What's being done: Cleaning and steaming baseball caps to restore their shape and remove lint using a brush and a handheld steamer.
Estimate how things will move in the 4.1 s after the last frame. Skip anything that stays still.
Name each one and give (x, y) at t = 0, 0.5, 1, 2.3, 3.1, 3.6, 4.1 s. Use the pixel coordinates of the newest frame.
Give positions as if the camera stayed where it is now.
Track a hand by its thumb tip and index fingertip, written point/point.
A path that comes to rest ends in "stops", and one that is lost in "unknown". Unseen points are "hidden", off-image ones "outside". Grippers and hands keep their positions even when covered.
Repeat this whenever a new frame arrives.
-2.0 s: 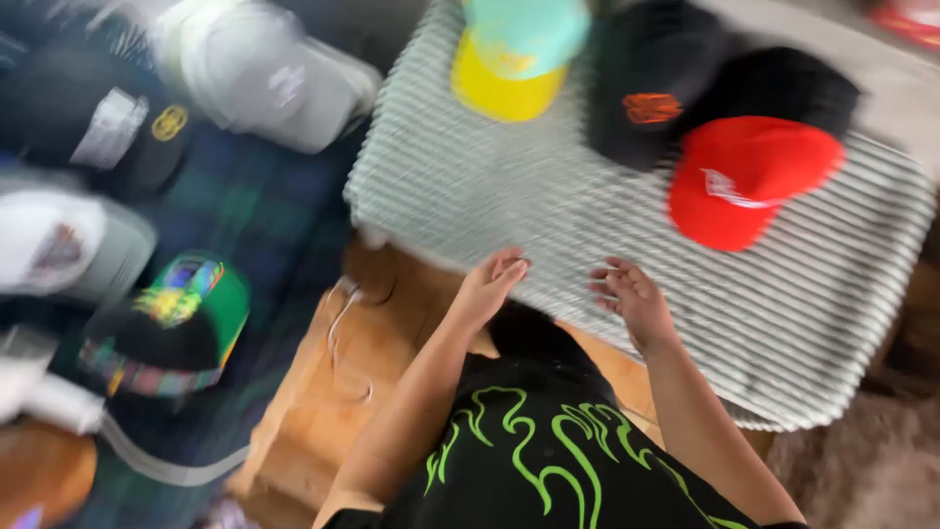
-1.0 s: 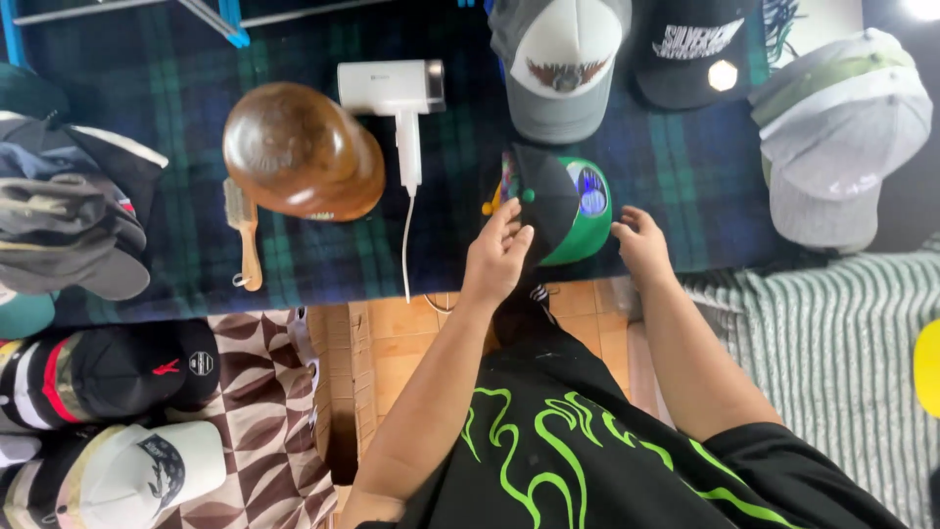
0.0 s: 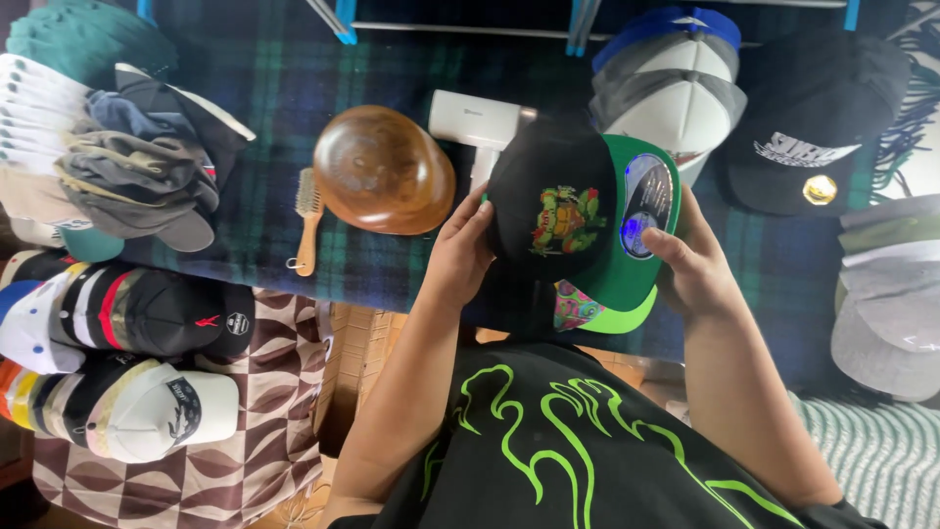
black Turtles cap with green brim: (582, 210) (412, 195) (391, 170) (401, 194) (380, 189) (370, 185) (366, 177)
left hand: (484, 208)/(491, 181) (329, 207)/(316, 171) (333, 159)/(340, 149) (348, 113)/(358, 116) (293, 164)/(309, 149) (295, 167)/(299, 148) (305, 158)/(309, 130)
right hand: (639, 235)/(645, 167) (459, 196)/(455, 166) (380, 182)/(401, 164) (421, 254)/(453, 228) (362, 330)/(351, 312) (429, 151)/(434, 126) (406, 162)/(417, 125)

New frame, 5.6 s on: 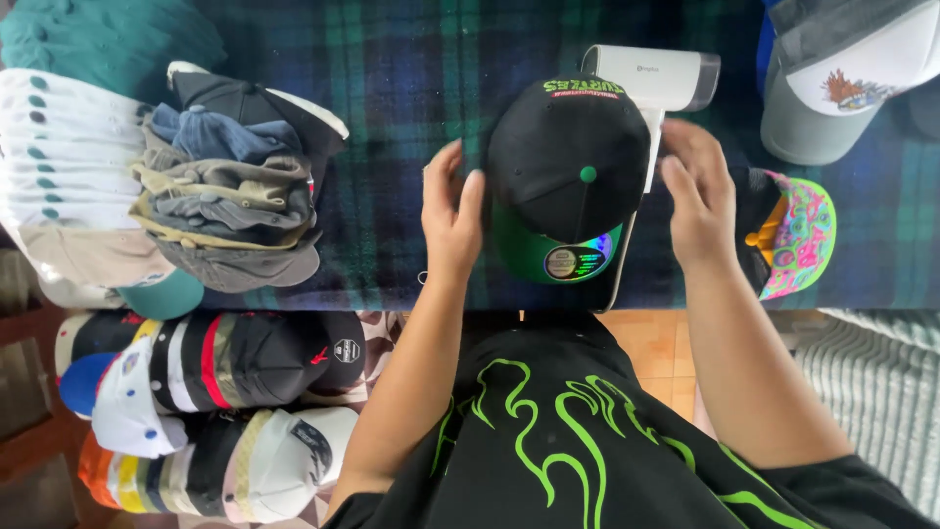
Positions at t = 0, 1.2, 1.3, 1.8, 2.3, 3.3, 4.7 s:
wooden-handled brush: (437, 224) (437, 224) (437, 224) (437, 224) (436, 217) (619, 327) (678, 245)
left hand: (475, 175)/(458, 144) (494, 147)/(499, 117) (492, 185)/(487, 146) (520, 247)/(500, 236) (463, 277)/(450, 261) (585, 413)/(601, 392) (490, 234)/(500, 231)
right hand: (669, 157)/(675, 124) (636, 149)/(640, 113) (657, 180)/(651, 141) (600, 234)/(606, 222) (661, 390)/(659, 363) (585, 358)/(580, 329) (675, 277)/(682, 245)

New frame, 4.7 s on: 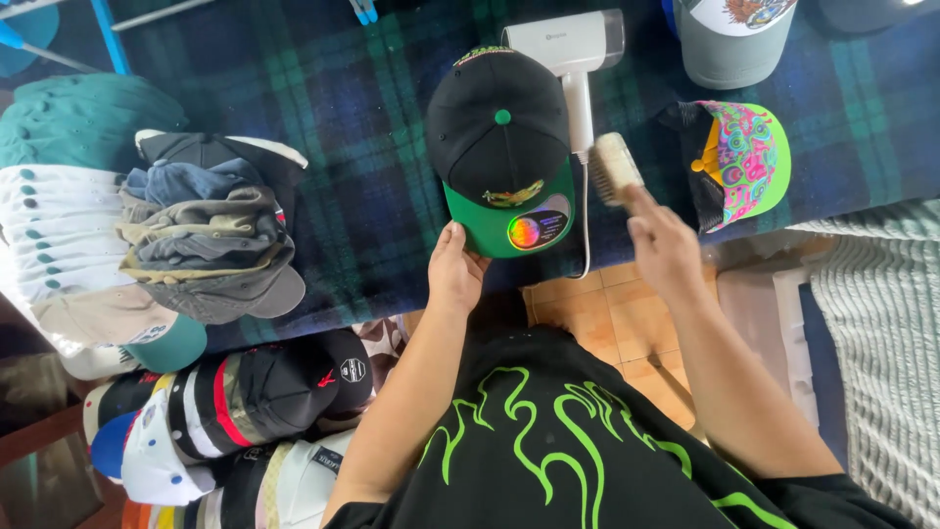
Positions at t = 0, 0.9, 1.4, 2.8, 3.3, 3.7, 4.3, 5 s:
wooden-handled brush: (627, 188) (460, 224) (464, 223) (597, 182) (618, 211) (575, 258) (546, 247) (396, 159)
left hand: (455, 224)/(464, 219) (428, 254)/(467, 236) (426, 270)/(471, 245) (469, 305)/(513, 275) (455, 290)/(497, 258) (434, 285)/(480, 253) (413, 249)/(465, 224) (423, 223)/(461, 221)
right hand: (635, 221)/(631, 188) (491, 246)/(457, 228) (489, 242)/(464, 226) (606, 211)/(605, 179) (622, 250)/(621, 216) (593, 293)/(583, 270) (565, 282)/(555, 265) (417, 178)/(405, 170)

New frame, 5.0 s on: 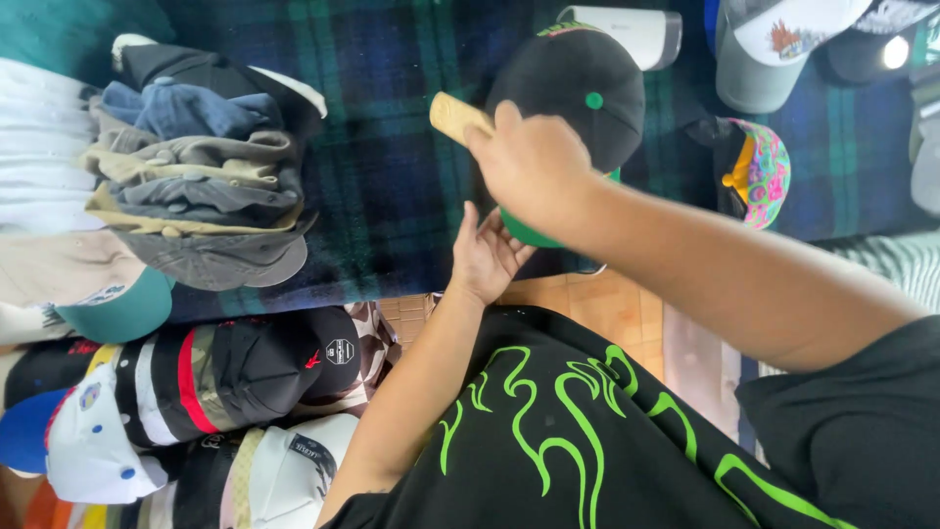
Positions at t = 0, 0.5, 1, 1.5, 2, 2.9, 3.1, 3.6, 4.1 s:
black Turtles cap with green brim: (570, 129) (551, 156) (563, 140) (573, 137) (558, 143) (575, 136) stops
wooden-handled brush: (473, 128) (490, 5) (466, 97) outside (652, 33) (655, 134) (643, 136) (638, 134) (646, 155)
left hand: (465, 201)/(509, 204) (474, 214)/(514, 204) (513, 218)/(506, 202) (529, 207)/(520, 198) (511, 207)/(490, 187) (523, 198)/(515, 199) (526, 195)/(515, 199) (510, 197)/(502, 202) (518, 214)/(502, 217)
right hand: (498, 153)/(486, 141) (480, 80)/(482, 77) (482, 47)/(463, 90) outside (678, 66)/(664, 31) (661, 182)/(679, 132) (642, 189)/(663, 140) (644, 177)/(650, 138) (638, 198)/(650, 161)

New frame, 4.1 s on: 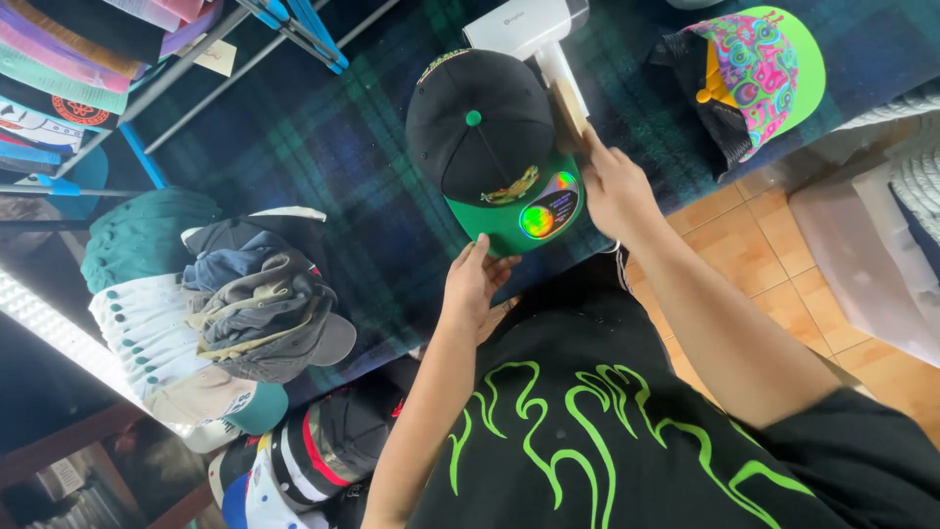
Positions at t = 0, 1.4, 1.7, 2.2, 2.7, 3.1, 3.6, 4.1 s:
wooden-handled brush: (579, 125) (522, 59) (512, 197) (510, 222) (554, 208) (587, 194) (510, 259) (563, 185)
left hand: (484, 234)/(484, 238) (496, 245)/(500, 249) (482, 244)/(496, 254) (435, 259)/(476, 251) (434, 255)/(470, 248) (491, 249)/(499, 261) (531, 281)/(523, 259) (552, 211)/(551, 158)
right hand: (591, 169)/(588, 128) (569, 93)/(534, 53) (546, 219)/(528, 219) (555, 230)/(523, 239) (571, 249)/(546, 253) (603, 238)/(605, 194) (523, 338)/(521, 261) (583, 203)/(577, 172)

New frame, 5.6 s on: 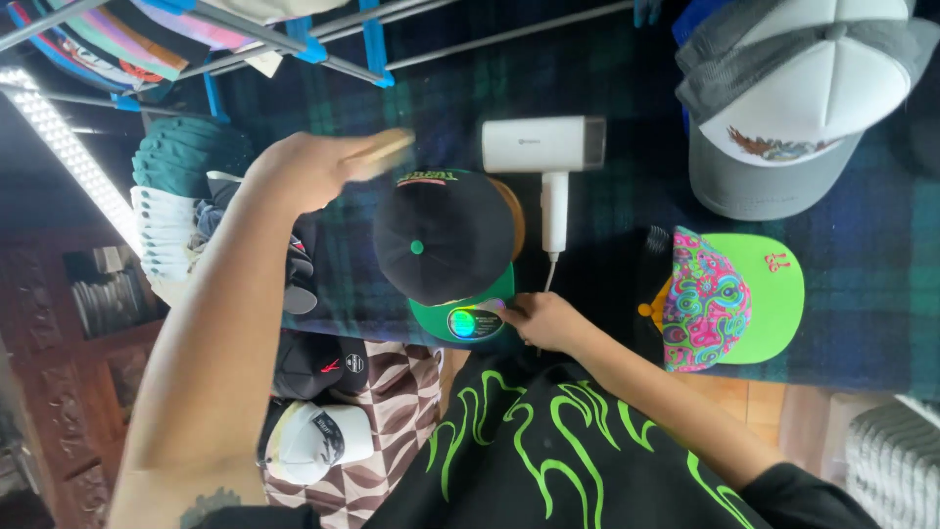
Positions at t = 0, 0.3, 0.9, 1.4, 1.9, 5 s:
wooden-handled brush: (367, 154) (363, 187) (384, 261) (384, 320) (390, 299) (410, 356)
left hand: (347, 164)/(384, 143) (351, 213)/(354, 180) (375, 269)/(375, 248) (382, 338)/(376, 313) (413, 321)/(389, 298) (438, 375)/(412, 366)
right hand: (497, 310)/(519, 329) (475, 255)/(470, 220) (390, 229)/(386, 187) (384, 230)/(377, 197) (379, 253)/(362, 236) unknown

